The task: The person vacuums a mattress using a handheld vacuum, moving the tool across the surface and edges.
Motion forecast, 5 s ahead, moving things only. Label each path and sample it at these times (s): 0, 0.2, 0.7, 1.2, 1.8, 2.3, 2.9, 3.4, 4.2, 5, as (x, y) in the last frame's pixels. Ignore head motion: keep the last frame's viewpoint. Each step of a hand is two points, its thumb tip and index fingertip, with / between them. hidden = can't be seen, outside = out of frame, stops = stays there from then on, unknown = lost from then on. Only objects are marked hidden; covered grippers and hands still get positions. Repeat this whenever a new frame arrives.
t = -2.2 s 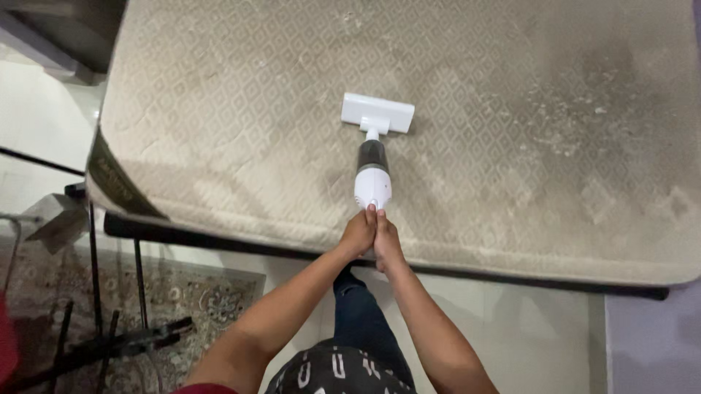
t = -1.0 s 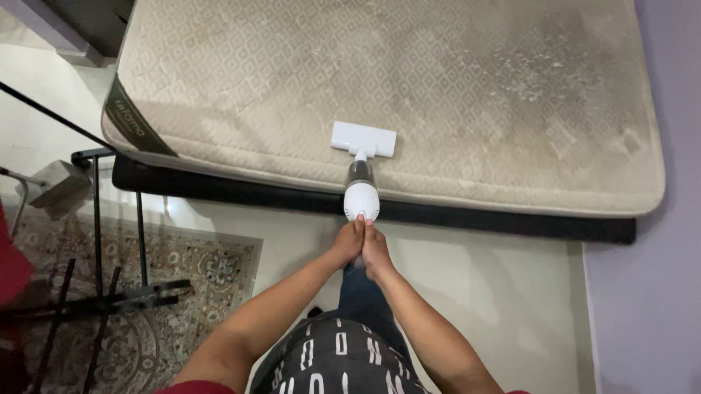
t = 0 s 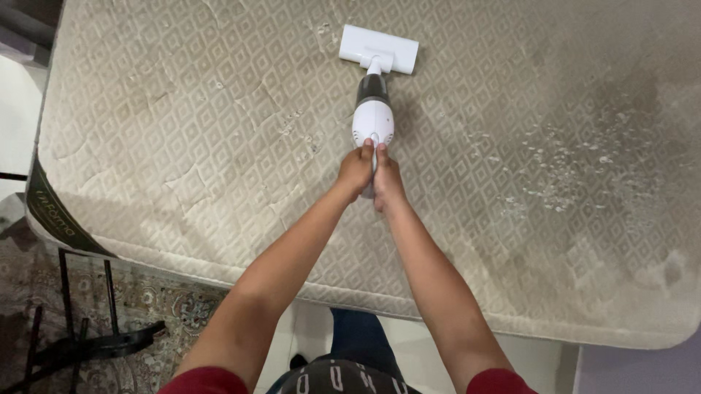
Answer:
white handheld vacuum cleaner: (373, 107) (371, 133) (346, 247) (319, 351) (325, 336) (349, 211) (363, 113) (352, 196) (317, 338) (314, 334)
left hand: (367, 142)/(373, 156) (364, 172)/(368, 182) (336, 284)/(350, 287) (313, 388)/(325, 382) (319, 371)/(329, 368) (344, 252)/(351, 253) (358, 147)/(366, 155) (349, 228)/(360, 231) (312, 372)/(322, 361) (308, 369)/(318, 356)
right hand: (384, 144)/(368, 150) (381, 174)/(367, 177) (352, 290)/(337, 283) outside/(314, 381) (330, 383)/(316, 371) (356, 257)/(342, 254) (372, 153)/(357, 155) (362, 232)/(347, 229) (322, 375)/(311, 363) (319, 374)/(307, 363)

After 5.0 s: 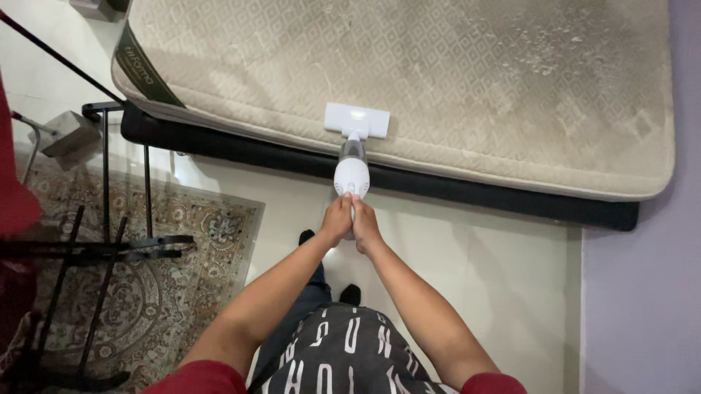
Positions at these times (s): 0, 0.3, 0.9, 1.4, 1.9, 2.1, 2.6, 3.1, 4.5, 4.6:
white handheld vacuum cleaner: (352, 164) (354, 133) (346, 122) (361, 68) (363, 54) (359, 73) (358, 86) (360, 37) (359, 41) (359, 31)
left hand: (347, 194)/(353, 197) (348, 162)/(353, 168) (342, 150)/(350, 161) (357, 97)/(360, 111) (359, 79)/(364, 95) (354, 103)/(358, 118) (354, 114)/(361, 128) (355, 65)/(361, 78) (355, 68)/(361, 83) (355, 57)/(361, 71)
right hand: (358, 197)/(344, 199) (357, 165)/(344, 170) (352, 153)/(338, 159) (367, 97)/(354, 108) (369, 80)/(355, 91) (365, 102)/(351, 112) (365, 113)/(349, 122) (365, 64)/(352, 74) (365, 68)/(351, 80) (366, 58)/(353, 71)

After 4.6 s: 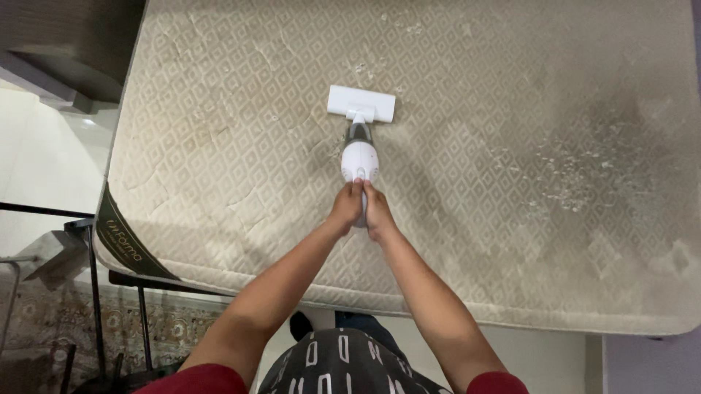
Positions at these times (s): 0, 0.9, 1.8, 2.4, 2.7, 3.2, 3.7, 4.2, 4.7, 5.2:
white handheld vacuum cleaner: (359, 148) (354, 208) (356, 148) (349, 208) (350, 182) (354, 137) (339, 205) (339, 198) (340, 134) (341, 192)
left hand: (356, 180)/(363, 185) (352, 242)/(360, 248) (357, 179)/(356, 188) (346, 242)/(353, 249) (348, 217)/(352, 225) (353, 171)/(352, 180) (339, 243)/(340, 247) (339, 238)/(342, 244) (340, 173)/(343, 181) (341, 232)/(343, 236)
right hand: (369, 182)/(354, 187) (365, 242)/(347, 244) (367, 181)/(352, 182) (358, 245)/(343, 247) (360, 220)/(344, 222) (365, 173)/(349, 175) (350, 246)/(336, 245) (351, 241)/(335, 241) (352, 175)/(337, 179) (352, 234)/(336, 235)

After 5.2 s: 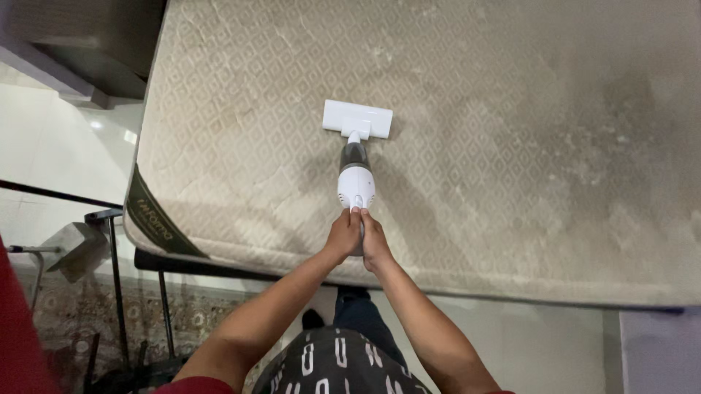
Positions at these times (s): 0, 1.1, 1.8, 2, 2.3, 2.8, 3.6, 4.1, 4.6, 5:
white handheld vacuum cleaner: (355, 172) (371, 141) (376, 203) (379, 211) (382, 196) (363, 160) (341, 189) (308, 130) (317, 150) (358, 209)
left hand: (355, 209)/(357, 215) (378, 177)/(368, 188) (372, 237)/(375, 244) (381, 244)/(379, 254) (421, 235)/(397, 238) (417, 194)/(387, 201) (379, 229)/(365, 234) (343, 164)/(333, 173) (351, 182)/(341, 192) (362, 249)/(364, 245)
right hand: (366, 211)/(350, 214) (384, 179)/(367, 179) (384, 239)/(367, 242) (393, 248)/(374, 252) (420, 231)/(398, 235) (412, 193)/(387, 198) (384, 224)/(361, 232) (347, 162)/(326, 171) (358, 180)/(336, 188) (372, 246)/(359, 255)

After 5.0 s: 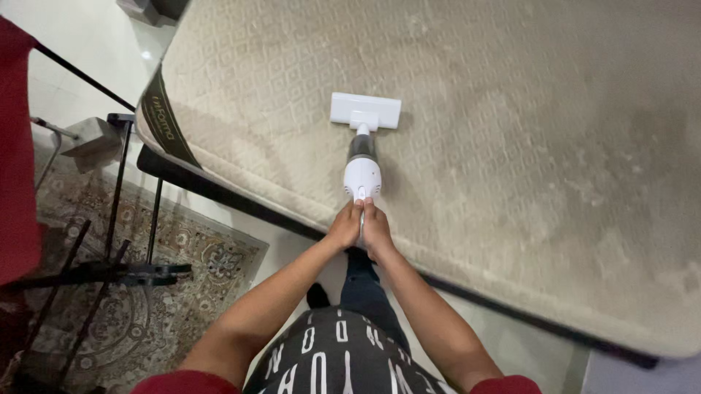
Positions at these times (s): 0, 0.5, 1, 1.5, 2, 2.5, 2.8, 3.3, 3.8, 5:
white handheld vacuum cleaner: (363, 163) (391, 180) (421, 117) (419, 138) (400, 190) (426, 149) (436, 126) (424, 168) (416, 195) (423, 169)
left hand: (359, 201)/(361, 201) (371, 211)/(385, 229) (401, 154)/(418, 165) (409, 171)/(412, 181) (390, 225)/(390, 231) (416, 183)/(411, 193) (430, 156)/(425, 169) (413, 198)/(410, 209) (405, 227)/(399, 236) (413, 196)/(409, 209)
right hand: (368, 199)/(355, 209) (378, 214)/(379, 229) (411, 148)/(412, 165) (419, 173)/(404, 176) (401, 232)/(386, 231) (426, 188)/(406, 190) (440, 161)/(422, 165) (423, 202)/(404, 203) (415, 233)/(396, 232) (423, 203)/(403, 204)

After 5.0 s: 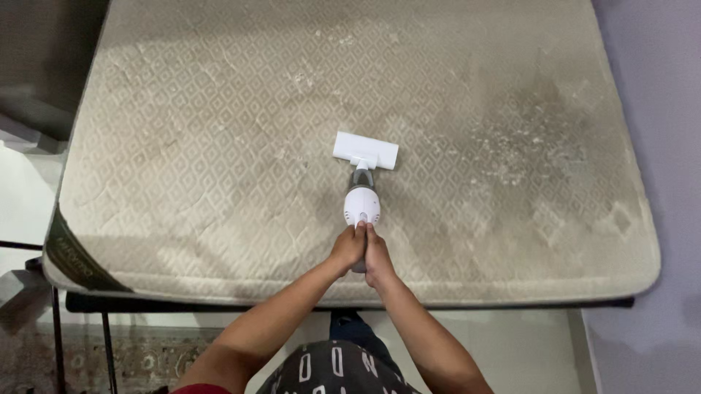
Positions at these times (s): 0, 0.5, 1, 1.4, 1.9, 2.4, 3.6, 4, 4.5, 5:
white handheld vacuum cleaner: (361, 194) (357, 233) (367, 183) (376, 147) (369, 191) (364, 227) (374, 205) (368, 262) (382, 227) (403, 138)
left hand: (360, 222)/(362, 234) (357, 263)/(358, 273) (365, 211)/(368, 223) (374, 171)/(374, 185) (368, 217)/(367, 228) (359, 257)/(367, 261) (371, 238)/(373, 247) (361, 296)/(362, 301) (373, 262)/(373, 268) (398, 166)/(398, 177)
right hand: (371, 225)/(355, 231) (367, 265)/(350, 269) (377, 214)/(360, 221) (385, 174)/(370, 182) (378, 221)/(362, 227) (373, 261)/(356, 260) (382, 240)/(367, 243) (371, 301)/(356, 296) (382, 265)/(366, 266) (408, 168)/(394, 174)

